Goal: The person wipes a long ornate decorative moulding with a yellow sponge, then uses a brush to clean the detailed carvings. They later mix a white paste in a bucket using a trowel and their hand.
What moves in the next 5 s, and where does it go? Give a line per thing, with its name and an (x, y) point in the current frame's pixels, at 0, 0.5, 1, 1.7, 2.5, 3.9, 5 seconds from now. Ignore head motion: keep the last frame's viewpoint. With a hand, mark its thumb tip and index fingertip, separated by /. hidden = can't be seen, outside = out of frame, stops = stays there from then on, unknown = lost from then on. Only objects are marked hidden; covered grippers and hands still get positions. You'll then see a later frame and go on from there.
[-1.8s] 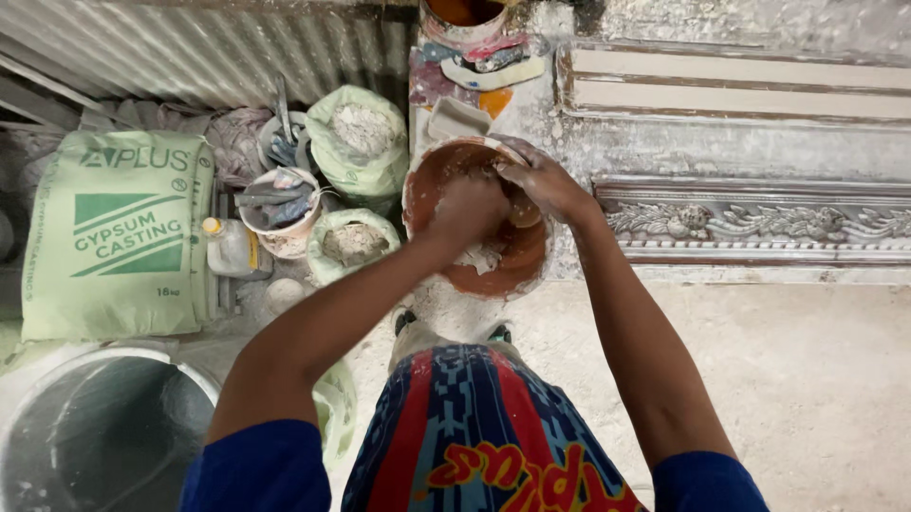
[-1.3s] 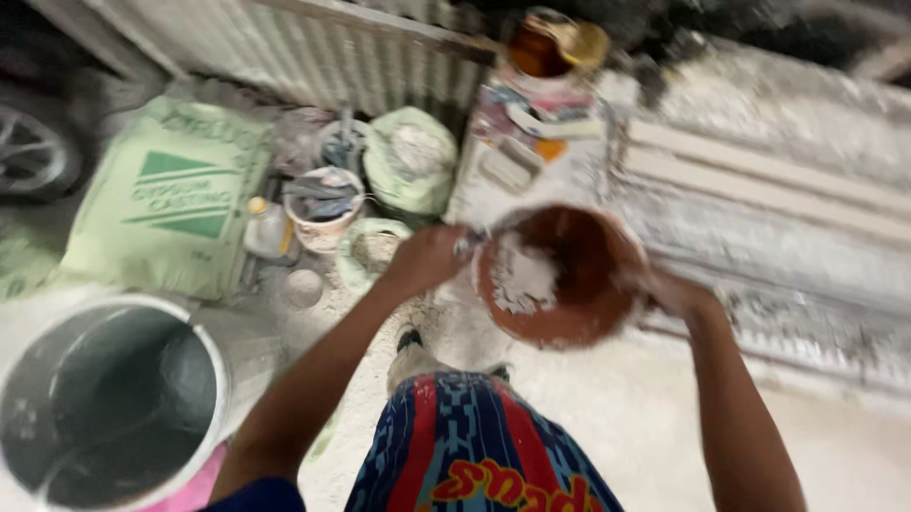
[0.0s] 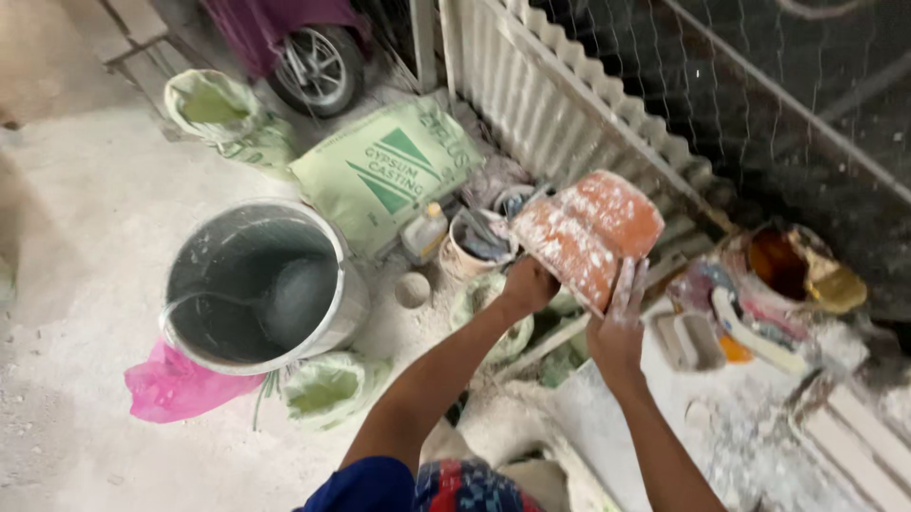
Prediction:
orange plastic bucket: (588, 239) (562, 236) (557, 245) (551, 251) (545, 289) (568, 262) (696, 440)
small metal trowel: hidden hidden hidden hidden (549, 293) (573, 338) (566, 300)
left hand: (560, 266)/(559, 256) (555, 270)/(550, 252) (543, 276)/(536, 256) (548, 293)/(541, 269) (542, 294)/(531, 288) (556, 357)/(546, 340) (549, 311)/(553, 291)
right hand: (598, 299)/(633, 259) (598, 292)/(621, 247) (593, 299)/(622, 261) (604, 307)/(609, 259) (606, 287)/(607, 251) (635, 267)/(636, 247) (770, 504)/(766, 479)

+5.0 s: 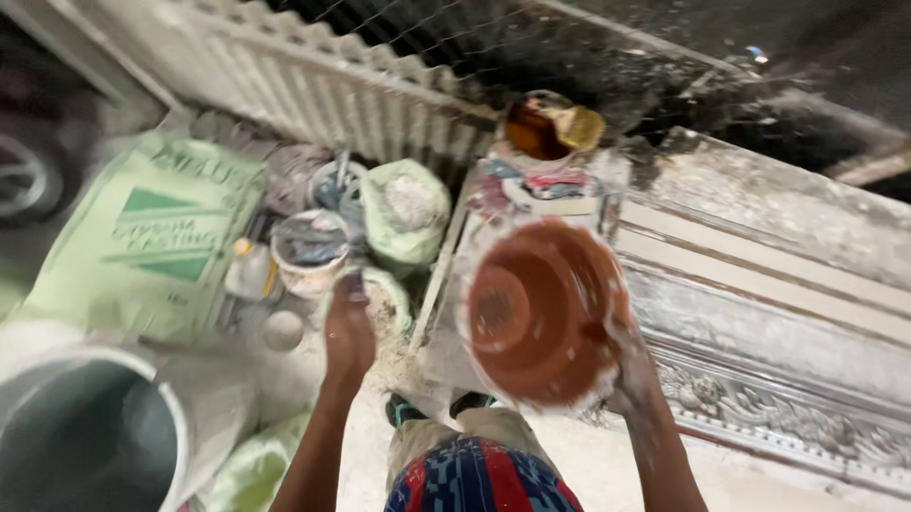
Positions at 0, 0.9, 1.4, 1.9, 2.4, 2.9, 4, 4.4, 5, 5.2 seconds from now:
orange plastic bucket: (545, 313) (555, 338) (546, 355) (551, 352) (557, 341) (558, 339) (515, 321) (514, 319) (527, 325) (512, 315)
small metal trowel: (354, 289) (542, 202) stops
wide yellow paintbrush: (571, 125) (583, 123) (553, 110) (564, 106) (554, 111) (533, 193) (511, 359) (505, 369) (514, 362) (513, 326)
left hand: (365, 296)/(359, 274) (559, 123)/(540, 116) (544, 114)/(527, 111) (543, 123)/(545, 105) (545, 120)/(545, 102) (495, 190)/(504, 179) (531, 356)/(524, 348) (516, 362)/(510, 352) (519, 357)/(517, 344) (520, 318)/(512, 305)
right hand: (609, 328)/(602, 308) (623, 330)/(615, 310) (616, 334)/(608, 323) (618, 327)/(606, 319) (618, 317)/(606, 314) (624, 370)/(616, 359) (540, 391)/(580, 350) (537, 384)/(572, 342) (557, 380)/(595, 332) (534, 382)/(575, 333)

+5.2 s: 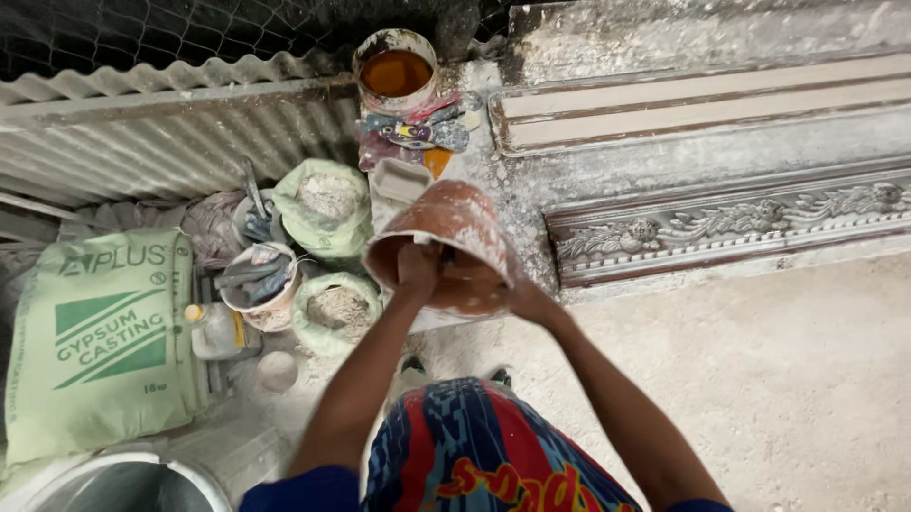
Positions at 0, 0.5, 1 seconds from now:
orange plastic bucket: (443, 247) (435, 249) (445, 270)
wide yellow paintbrush: (443, 255) (451, 261) (460, 269)
left hand: (456, 248)/(445, 241) (451, 276)/(440, 268) (453, 262)/(476, 244)
right hand: (486, 295)/(505, 237) (482, 291)/(498, 238) (493, 256)/(504, 220)

